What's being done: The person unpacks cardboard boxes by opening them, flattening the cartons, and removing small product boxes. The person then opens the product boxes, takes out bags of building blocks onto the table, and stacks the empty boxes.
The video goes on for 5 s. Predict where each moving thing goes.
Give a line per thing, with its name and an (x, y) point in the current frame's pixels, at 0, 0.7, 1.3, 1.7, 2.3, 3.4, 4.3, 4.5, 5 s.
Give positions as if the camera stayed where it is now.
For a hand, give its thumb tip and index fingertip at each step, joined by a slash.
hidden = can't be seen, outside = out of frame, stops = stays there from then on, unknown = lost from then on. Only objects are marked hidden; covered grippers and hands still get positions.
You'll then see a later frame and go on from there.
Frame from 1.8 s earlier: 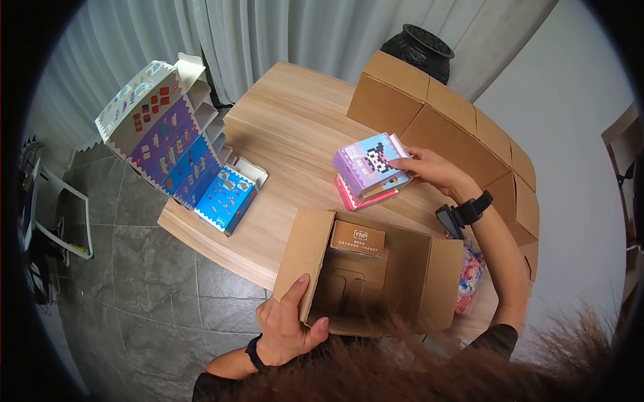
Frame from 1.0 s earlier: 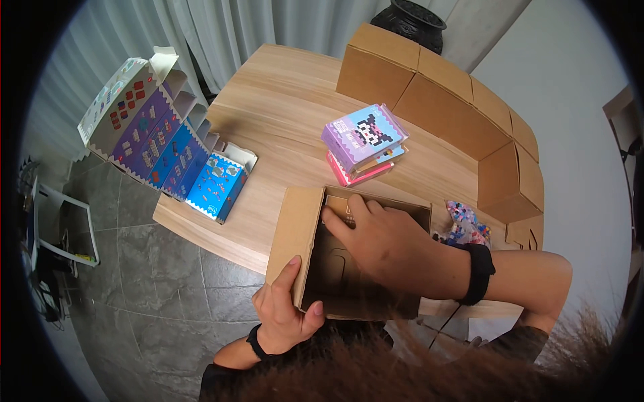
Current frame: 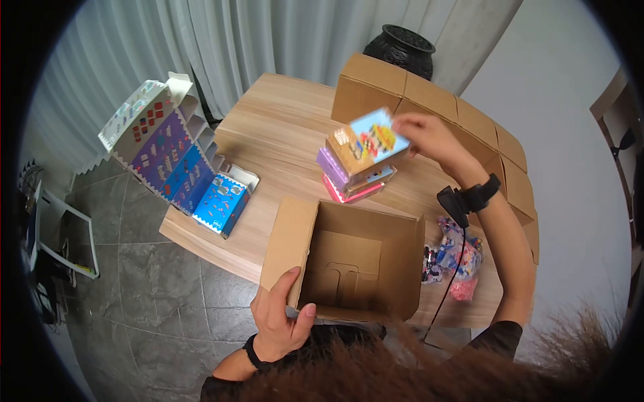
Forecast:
brown cardboard carton: (350, 261) (339, 266) (246, 233) (291, 233) (296, 225) (317, 230) (294, 309) (302, 298) (315, 231)
brown and blue product box with straw-hat character: (367, 144) (397, 154) stops
left hand: (316, 304)/(289, 268) (322, 329)/(300, 320) (178, 340)/(177, 310) (180, 327)/(181, 300) (204, 296)/(209, 272) (235, 270)/(248, 246) (215, 333)/(225, 290) (208, 343)/(215, 296) (219, 316)/(223, 276)
right hand: (395, 122)/(392, 126) (437, 166)/(434, 163) (415, 310)/(408, 288) (370, 348)/(365, 277) (390, 303)/(396, 295) (425, 317)/(432, 272) outside/(270, 400) outside/(295, 396) (407, 341)/(397, 321)

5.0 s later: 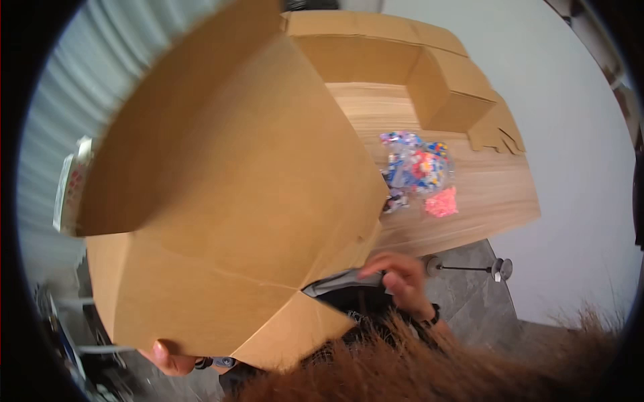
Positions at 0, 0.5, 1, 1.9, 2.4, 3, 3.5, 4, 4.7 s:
brown cardboard carton: (236, 206) (315, 171) (316, 162) (547, 82) (505, 122) (501, 123) (502, 121) (499, 119) (501, 116)
left hand: (182, 322)/(175, 284) (186, 279)/(186, 226) (205, 247)/(207, 218) (228, 252)/(232, 206) (245, 235)/(252, 221) (260, 233)/(267, 224) (265, 231)/(273, 224) (264, 230)/(272, 224) (257, 234)/(266, 229)
right hand: (377, 289)/(363, 267) (406, 249)/(369, 230) (411, 233)/(389, 217) (570, 107)/(558, 93) (520, 128)/(515, 127) (513, 133)/(505, 144) (511, 139)/(507, 140) (504, 139)/(503, 142) (484, 138)/(489, 124)

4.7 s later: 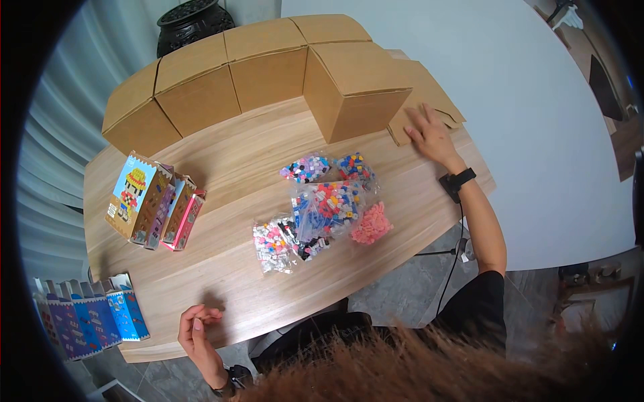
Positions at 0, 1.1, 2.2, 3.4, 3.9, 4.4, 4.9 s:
brown cardboard carton: (425, 96) (422, 117) stops
brown and blue product box with straw-hat character: (138, 197) (133, 197) (225, 317) (217, 326) (221, 323) (217, 310) (207, 302)
bag of black, white and pink blocks: hidden hidden hidden (353, 203) (329, 166) (298, 177) (298, 177)
left hand: (196, 315)/(203, 306) (146, 237)/(103, 209) (238, 334)/(193, 311) (226, 339)/(180, 307) (226, 335)/(186, 302) (232, 334)/(181, 303) (224, 334)/(188, 309)
right hand: (408, 128)/(411, 109) (382, 236)/(376, 226) (265, 310)/(238, 290) (377, 222)/(388, 219) (351, 159)/(352, 144) (298, 290)/(287, 280) (271, 312)/(268, 309)

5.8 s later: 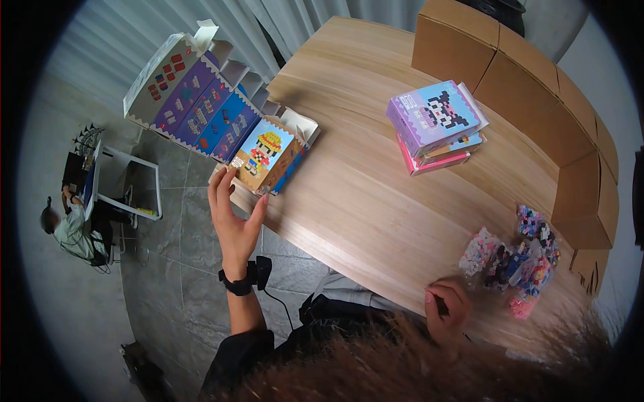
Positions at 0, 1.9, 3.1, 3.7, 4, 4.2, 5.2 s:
purple product box with pixel character: (436, 118) (436, 118) (436, 118) (440, 115) (396, 205) (387, 252) (403, 272)
left hand: (258, 195)/(234, 167) (268, 188)/(247, 158) (277, 208)/(246, 187) (433, 150)/(412, 89) (394, 249)/(367, 170) (378, 278)/(367, 215) (383, 285)/(390, 244)
right hand: (429, 294)/(430, 292) (429, 295)/(430, 291) (427, 294)/(429, 292) (432, 298)/(435, 295) (432, 301)/(435, 296) (429, 310)/(434, 300) (435, 291)/(427, 299)

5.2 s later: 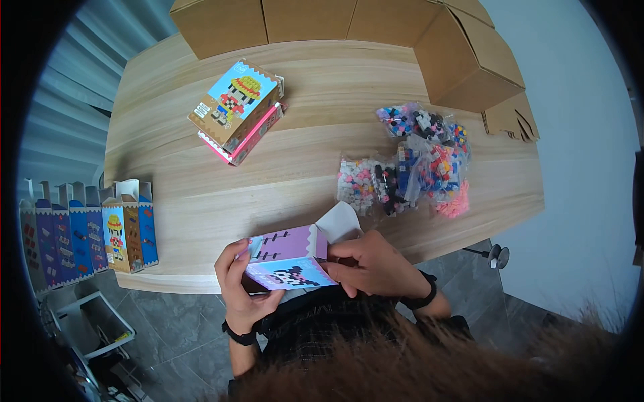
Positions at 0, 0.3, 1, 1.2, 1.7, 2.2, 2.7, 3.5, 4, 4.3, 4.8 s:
purple product box with pixel character: (290, 258) (278, 251) (280, 242) (280, 249) (209, 232) (203, 231) (107, 236) stops
bag of gray, blue and red blocks: hidden (331, 232) (358, 177) stops
left hand: (284, 280)/(245, 250) (279, 276)/(230, 241) (273, 273)/(224, 235) (273, 274)/(224, 238) (230, 278)/(178, 256) (221, 272)/(186, 250) (129, 274)/(100, 267) (126, 269)/(99, 259) (132, 272)/(99, 264) (130, 273)/(103, 264) (127, 277)/(99, 275)
right hand: (322, 264)/(324, 273) (361, 244)/(362, 240) (379, 221)/(379, 199) (367, 246)/(367, 219) (323, 278)/(315, 260) (324, 268)/(320, 262) stops

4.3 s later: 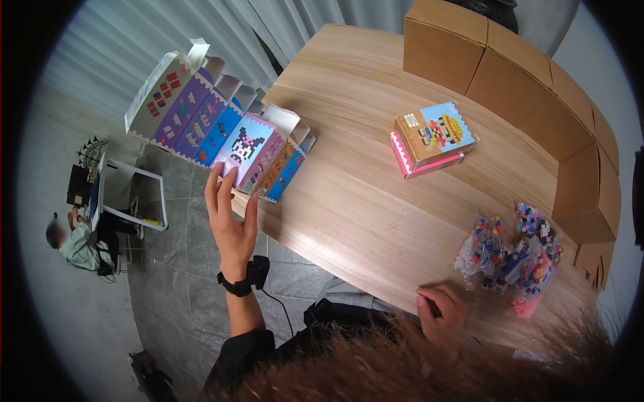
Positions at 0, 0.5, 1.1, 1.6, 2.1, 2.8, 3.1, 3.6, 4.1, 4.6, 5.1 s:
brown and blue product box with straw-hat character: (434, 134) (434, 134) (438, 133) (390, 234) (391, 279) (394, 282) (404, 286) (384, 260) (373, 245) (334, 205) (236, 142)
bag of yellow, red and orange blocks: hidden hidden hidden hidden hidden hidden hidden (532, 268) (504, 253) stops
left hand: (251, 194)/(233, 169) (249, 196)/(225, 174) (428, 172)/(419, 112) (381, 263)/(383, 204) (371, 295)/(379, 251) (370, 293)/(385, 252) (380, 294)/(393, 253) (367, 277)/(367, 227) (354, 273)/(340, 215) (321, 247)/(298, 211) (234, 189)/(205, 159)
right hand: (420, 297)/(420, 291) (421, 297)/(421, 292) (424, 300)/(426, 297) (424, 306)/(427, 296) (416, 307)/(439, 270) (426, 302)/(431, 289) (437, 300)/(444, 293) (529, 295)/(535, 293) (479, 298)/(484, 293) (403, 292)/(405, 293) (403, 294)/(406, 294)

